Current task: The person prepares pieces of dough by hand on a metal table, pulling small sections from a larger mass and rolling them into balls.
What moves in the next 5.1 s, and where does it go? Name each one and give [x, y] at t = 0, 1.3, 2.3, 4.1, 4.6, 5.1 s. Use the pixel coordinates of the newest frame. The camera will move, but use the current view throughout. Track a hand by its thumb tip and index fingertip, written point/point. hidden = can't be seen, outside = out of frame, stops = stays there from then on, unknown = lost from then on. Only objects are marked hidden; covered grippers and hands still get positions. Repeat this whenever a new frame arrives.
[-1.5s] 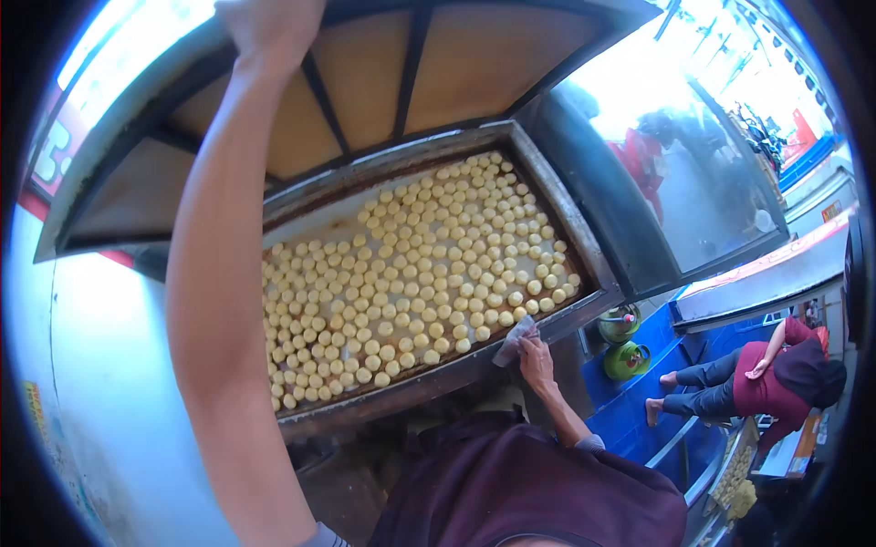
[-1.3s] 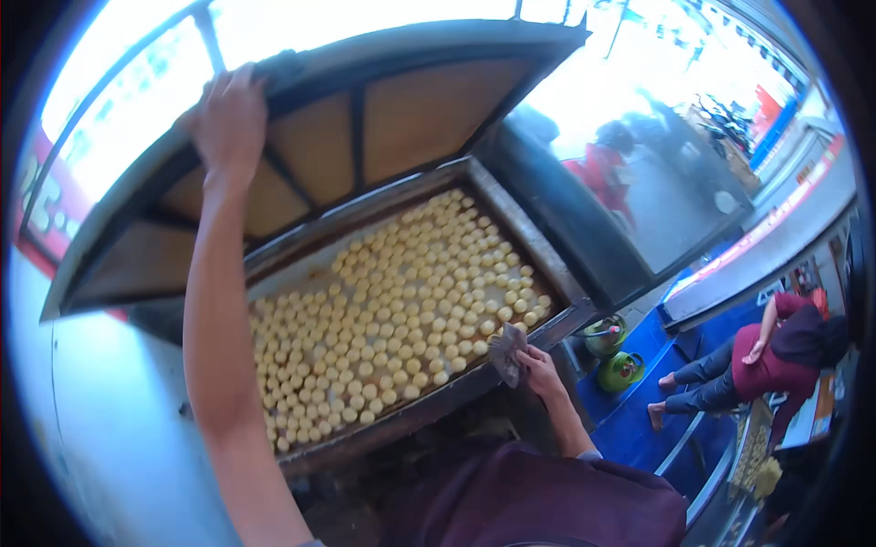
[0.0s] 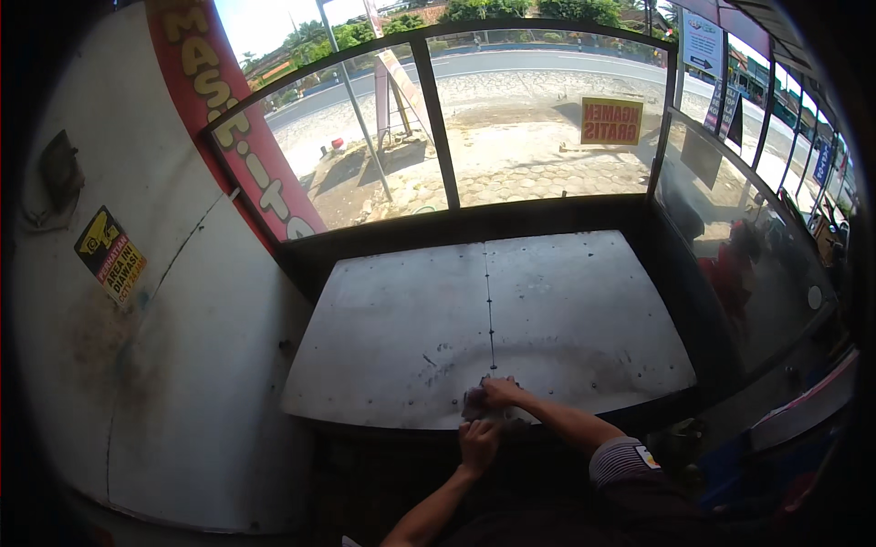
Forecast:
gray cloth: [482, 401] [512, 416] hidden hidden hidden hidden
left hand: [496, 428]/[501, 419] [524, 508]/[525, 496] outside outside unknown
right hand: [487, 398]/[488, 390] outside outside outside outside unknown

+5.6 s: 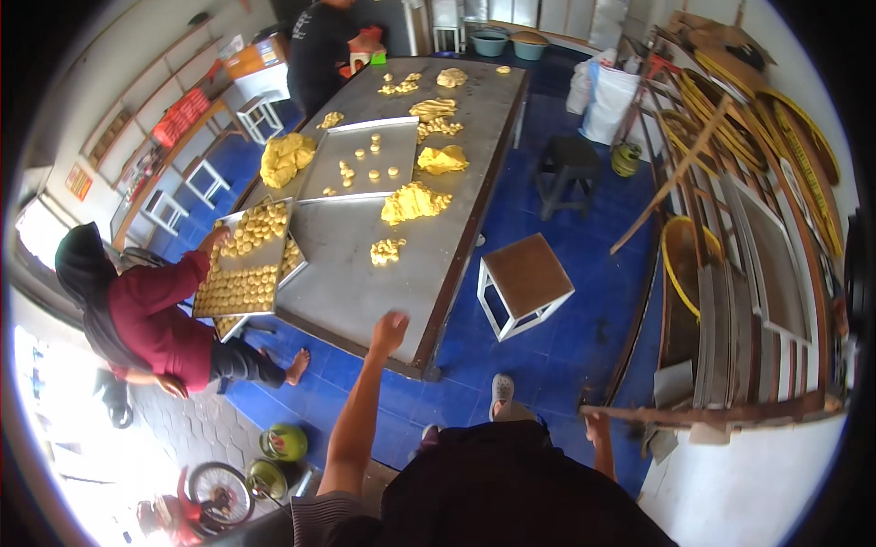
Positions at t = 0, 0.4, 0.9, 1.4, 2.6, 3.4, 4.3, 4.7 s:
left hand: [407, 318]/[403, 315] [403, 398]/[404, 401] [390, 371]/[392, 373] [406, 395]/[409, 398] [431, 374]/[435, 382] [391, 308]/[392, 315] [412, 341]/[415, 351] [408, 336]/[409, 345]
right hand: [588, 414]/[588, 418] [565, 361]/[566, 364] [488, 275]/[487, 276] [439, 182]/[442, 186] [429, 152]/[428, 124] [444, 154]/[452, 132] [433, 158]/[440, 142] [435, 170]/[427, 143]

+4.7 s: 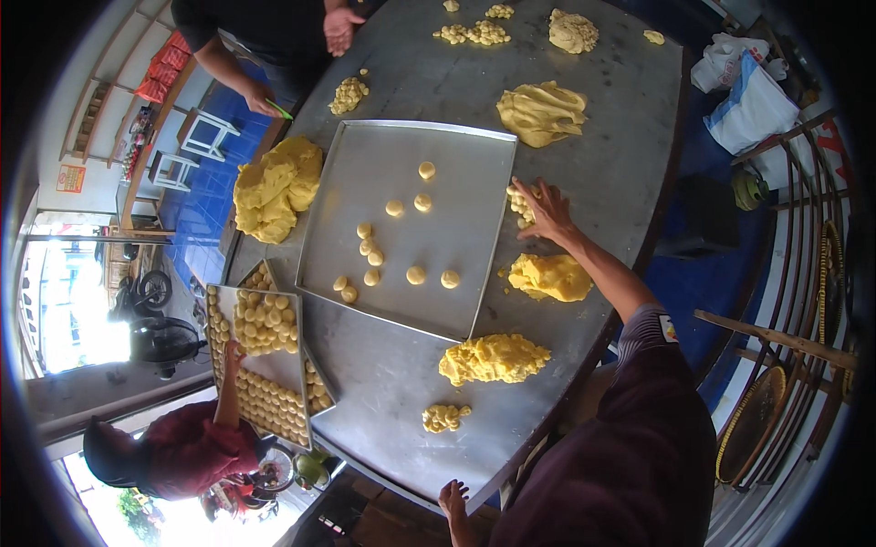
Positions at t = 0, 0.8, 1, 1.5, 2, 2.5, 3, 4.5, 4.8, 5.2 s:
large clump of pale dough pieces: [527, 202] [539, 200] [547, 187] [417, 431] [418, 450] [418, 450] [418, 450] [420, 446] stops
left hand: [454, 482]/[454, 480] [463, 482]/[464, 480] [469, 489]/[471, 486] [490, 484]/[491, 479] [488, 457]/[482, 457] [486, 456]/[481, 462] [472, 446]/[464, 449] [426, 434]/[416, 442] [471, 394]/[463, 387] [507, 410]/[498, 409]
right hand: [523, 234]/[516, 182] [542, 221]/[547, 183] [550, 183]/[543, 169] [428, 436]/[403, 406] [545, 366]/[549, 337] [544, 357]/[542, 325] [528, 351]/[524, 321] [527, 351]/[521, 344] [533, 347]/[525, 338] [539, 344]/[524, 339]

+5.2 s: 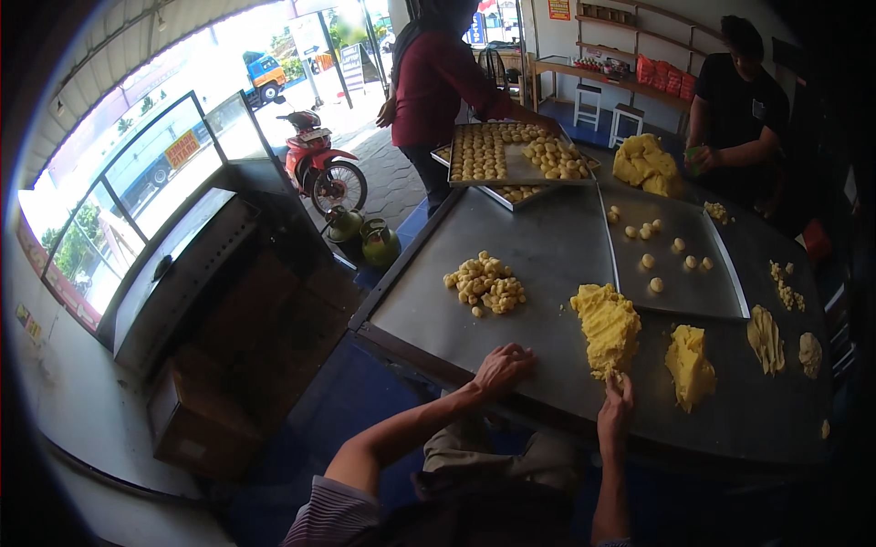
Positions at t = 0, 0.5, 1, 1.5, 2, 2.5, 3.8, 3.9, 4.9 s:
small dough piece: hidden hidden hidden [531, 361] [556, 369] [544, 375] [539, 379] [542, 379] hidden
pinch of yellow filling: [616, 379] [618, 389] [614, 398] [623, 399] [558, 364] hidden hidden hidden hidden
left hand: [534, 372]/[533, 362] [554, 335]/[549, 315] [536, 339]/[534, 328] [528, 354]/[525, 346] [551, 372]/[553, 373] [552, 382]/[549, 370] [550, 387]/[548, 372] [549, 389]/[548, 377] [543, 348]/[549, 354]
right hand: [611, 392]/[619, 370] [615, 396]/[618, 382] [618, 411]/[620, 391] [629, 414]/[625, 394] [557, 378]/[556, 362] [547, 379]/[542, 367] [552, 377]/[552, 370] [546, 379]/[553, 373] [613, 378]/[625, 368]

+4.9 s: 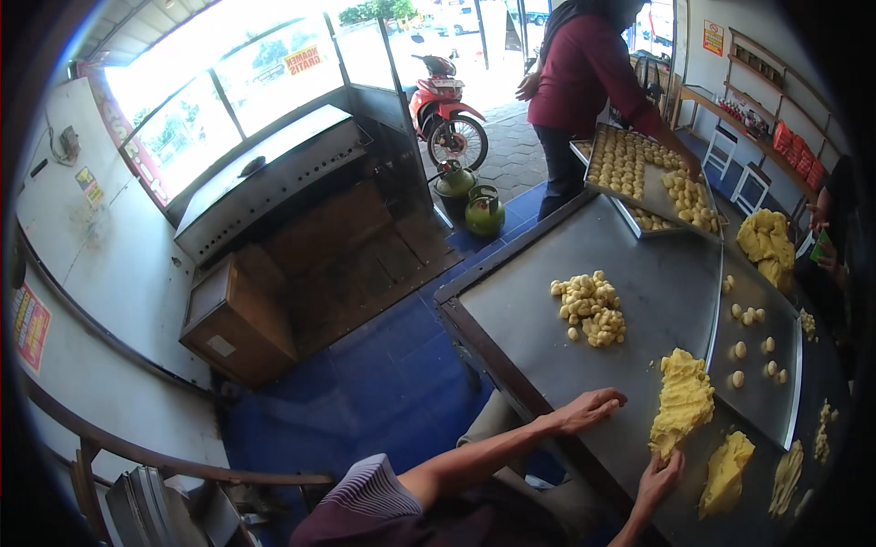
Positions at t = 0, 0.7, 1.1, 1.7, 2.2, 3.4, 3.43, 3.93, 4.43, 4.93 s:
small dough piece: hidden hidden hidden hidden hidden hidden hidden [584, 395] [586, 399] [602, 405]
left hand: [619, 399]/[620, 405] [606, 389]/[603, 388] [605, 397]/[609, 385] [594, 356]/[611, 339] [586, 346]/[587, 332] [614, 379]/[616, 368] [611, 379]/[613, 371] [582, 395]/[584, 384] [588, 387]/[589, 381] [603, 399]/[604, 395]
right hand: [659, 453]/[673, 448] [649, 464]/[667, 452] [654, 466]/[666, 457] [650, 448]/[684, 443] [659, 448]/[666, 449] [661, 473]/[678, 455] [660, 475]/[677, 456] [654, 469]/[668, 456] [651, 486]/[676, 468] [681, 454]/[681, 443]

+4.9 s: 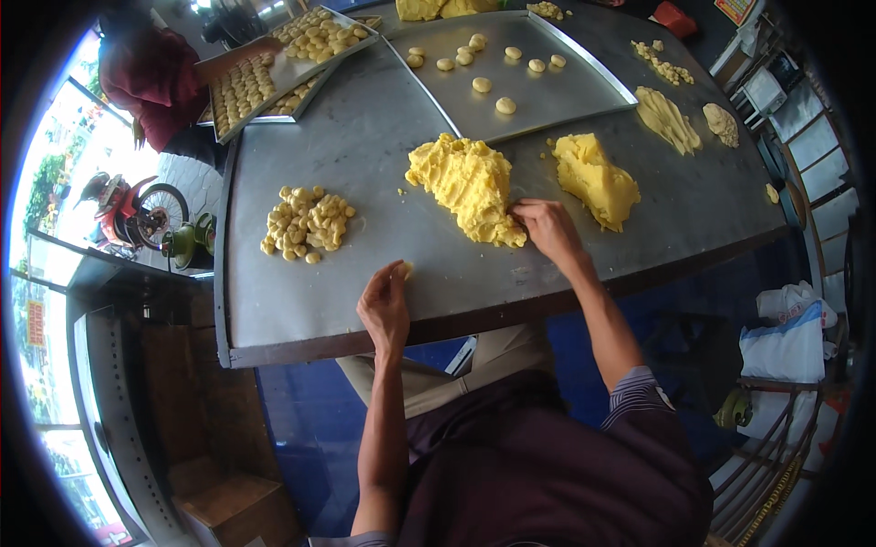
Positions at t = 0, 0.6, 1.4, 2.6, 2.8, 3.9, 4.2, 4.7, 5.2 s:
small dough piece: [405, 271] [410, 273] [479, 247] [451, 244] [438, 259] [425, 281] [407, 274] [424, 273] [433, 283]
pinch of yellow filling: [517, 216] [529, 200] [484, 242] [452, 239] hidden hidden hidden hidden hidden
left hand: [398, 268]/[397, 262] [402, 267]/[401, 263] [459, 242]/[473, 238] [446, 261]/[445, 246] [442, 266]/[438, 266] [452, 275]/[438, 271] [428, 262]/[413, 262] [449, 268]/[430, 265] [448, 277]/[439, 265]
right hand: [530, 213]/[518, 206] [537, 210]/[524, 197] [488, 256]/[483, 235] [465, 256]/[457, 239] [452, 265]/[440, 249] [435, 271]/[420, 246] [455, 279]/[444, 269] [529, 242]/[528, 230] [444, 284]/[432, 269]

